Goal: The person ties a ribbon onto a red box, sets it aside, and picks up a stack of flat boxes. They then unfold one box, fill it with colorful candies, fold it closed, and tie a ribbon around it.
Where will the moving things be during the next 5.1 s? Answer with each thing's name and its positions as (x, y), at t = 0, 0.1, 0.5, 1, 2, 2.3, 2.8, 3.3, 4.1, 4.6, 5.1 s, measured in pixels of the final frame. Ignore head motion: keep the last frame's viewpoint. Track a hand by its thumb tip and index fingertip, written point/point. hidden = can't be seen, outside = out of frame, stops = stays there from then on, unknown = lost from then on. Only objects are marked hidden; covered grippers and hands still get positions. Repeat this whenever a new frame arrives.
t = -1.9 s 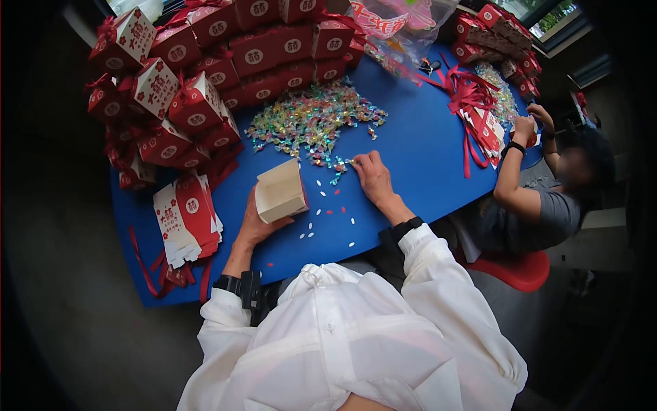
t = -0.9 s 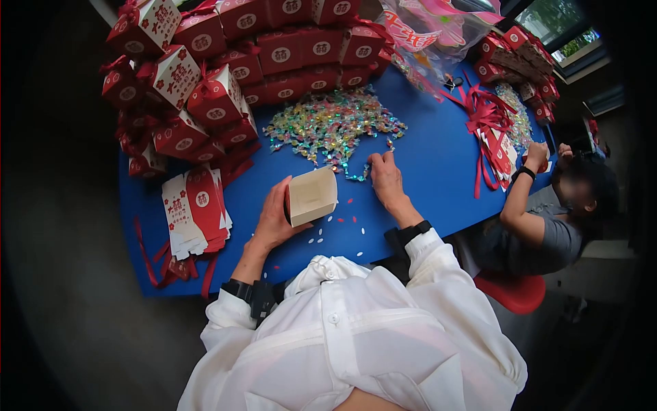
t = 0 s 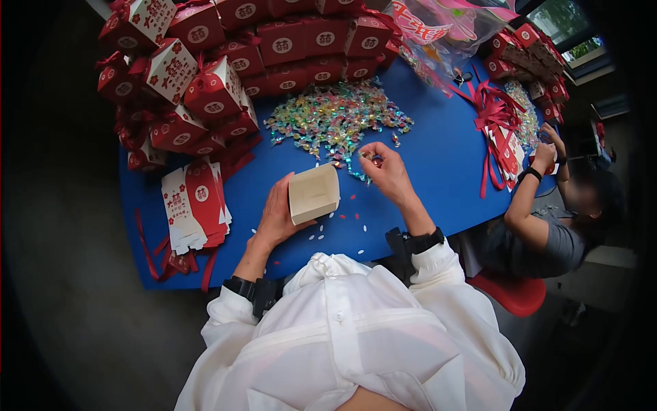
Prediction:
red and white gift box: (313, 194) (313, 193) (303, 196) (300, 194) (300, 194) (296, 197) (300, 193) stops
handful of colorful wrapped candies: (373, 159) (353, 162) (330, 176) (301, 194) (301, 194) (301, 194) (301, 194) (301, 194) hidden hidden hidden
left hand: (314, 222)/(297, 174) (315, 223)/(297, 176) (318, 224)/(297, 183) (312, 225)/(289, 185) stops
right hand: (365, 165)/(365, 159) (344, 167)/(344, 158) (301, 199)/(297, 186) (332, 175)/(344, 152) (346, 165)/(348, 159) (306, 189)/(302, 176) (345, 155)/(353, 138) (354, 167)/(353, 151) (299, 197)/(294, 185) (327, 169)/(329, 152) (347, 176)/(349, 165)

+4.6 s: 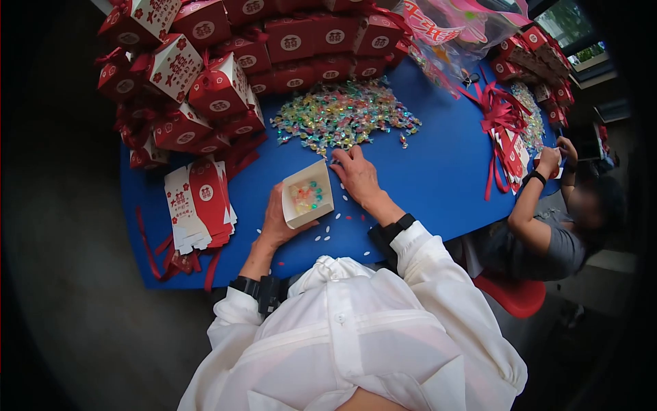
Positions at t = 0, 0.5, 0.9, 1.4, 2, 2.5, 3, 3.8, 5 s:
right hand: (334, 169)/(337, 152) (354, 177)/(356, 166) (342, 175)/(345, 165) (320, 161)/(319, 151) (348, 160)/(345, 146) (346, 165)/(343, 149) (354, 159)/(356, 153) (311, 204)/(309, 193) (348, 158)/(351, 149)

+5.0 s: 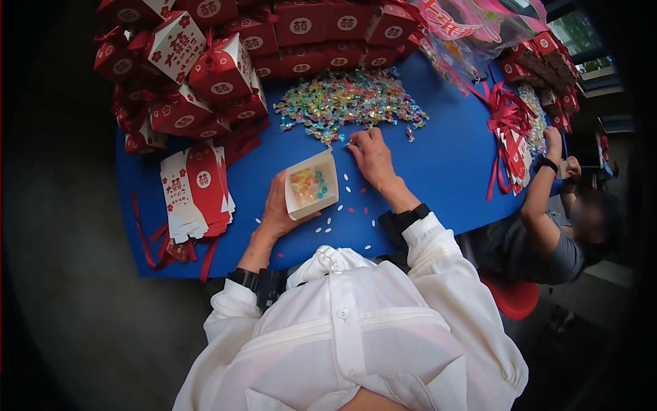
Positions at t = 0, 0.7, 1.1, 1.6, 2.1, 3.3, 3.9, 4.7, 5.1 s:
right hand: (353, 148)/(356, 139) (334, 147)/(328, 137) (330, 154)/(336, 125) (331, 148)/(337, 125) (337, 147)/(338, 137) (341, 137)/(343, 124) (332, 169)/(332, 153) (340, 194)/(345, 148) (340, 194)/(342, 162)

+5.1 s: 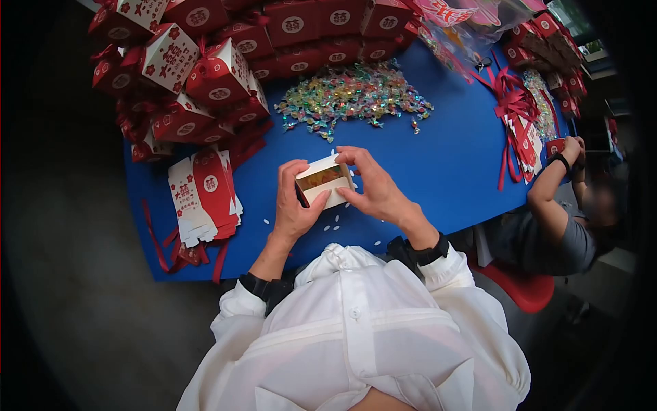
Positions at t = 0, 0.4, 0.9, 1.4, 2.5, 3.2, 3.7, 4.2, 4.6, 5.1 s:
red satin ribbon: hidden hidden hidden hidden hidden (348, 156) (382, 131) (382, 137) (373, 144) (372, 141)
left hand: (331, 196)/(310, 166) (332, 197)/(311, 166) (332, 193)/(303, 151) (332, 200)/(312, 151) (246, 161)/(243, 156) (323, 171)/(322, 167) (279, 172)/(278, 165) (337, 192)/(329, 178) (325, 183)/(321, 178) (322, 183)/(327, 182)
right hand: (344, 192)/(344, 159) (348, 186)/(338, 165) (344, 190)/(323, 168) (329, 186)/(326, 152) (365, 166)/(372, 141) (386, 141)/(368, 126) (492, 130)/(509, 108) (367, 178)/(360, 173) (351, 185)/(346, 181) (337, 185)/(333, 184)

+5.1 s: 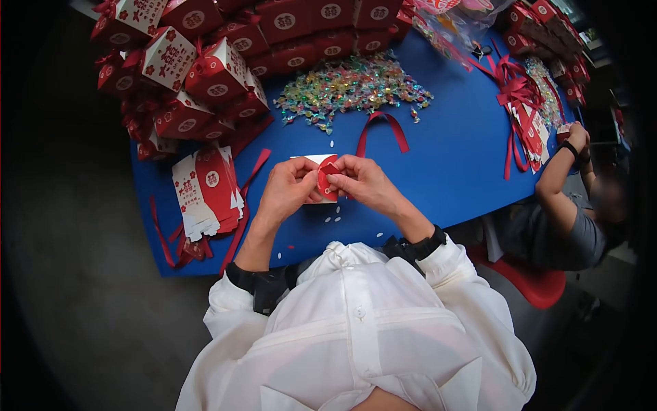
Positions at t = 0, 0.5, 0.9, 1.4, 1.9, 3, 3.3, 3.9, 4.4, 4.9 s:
red and white gift box: (317, 179) (315, 180) (316, 181) (316, 181) (316, 181) (307, 177) (307, 176) (302, 180) stops
red satin ribbon: (366, 128) (374, 129) (374, 133) (374, 133) (373, 135) (356, 137) (361, 136) (364, 139) (362, 140) (358, 143)
left hand: (317, 172)/(323, 172) (322, 179)/(322, 174) (317, 179)/(322, 174) (316, 179)/(323, 172) (317, 177)/(322, 179) (280, 174)/(287, 174) (304, 188)/(283, 169) (283, 190)/(280, 170) stops
right hand: (333, 174)/(330, 173) (334, 176)/(335, 182) (329, 184)/(336, 185) (326, 182)/(336, 187) (323, 182)/(338, 187) (305, 188)/(310, 180) (310, 172)/(316, 174) (296, 173)/(298, 175) (290, 182)/(292, 181) (288, 186)/(296, 180)

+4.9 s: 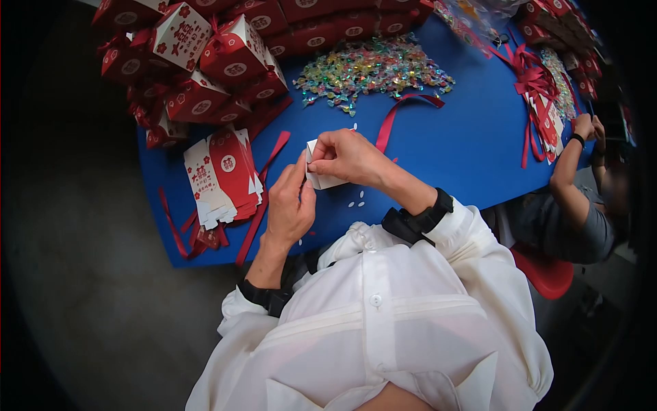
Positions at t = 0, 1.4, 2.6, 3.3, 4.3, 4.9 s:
red satin ribbon: (387, 125) (390, 130) (387, 131) (345, 152) (372, 129) (355, 119)
left hand: (308, 179)/(310, 151) (299, 168)/(305, 172) (307, 175)/(295, 176) (311, 152)/(330, 146) (343, 160)/(348, 141) (338, 154)/(344, 148)
right hand: (314, 170)/(322, 163) (320, 185)/(313, 150) (337, 176)/(330, 152) (341, 174)/(335, 132) (392, 97)/(373, 111) (359, 133)/(350, 132)

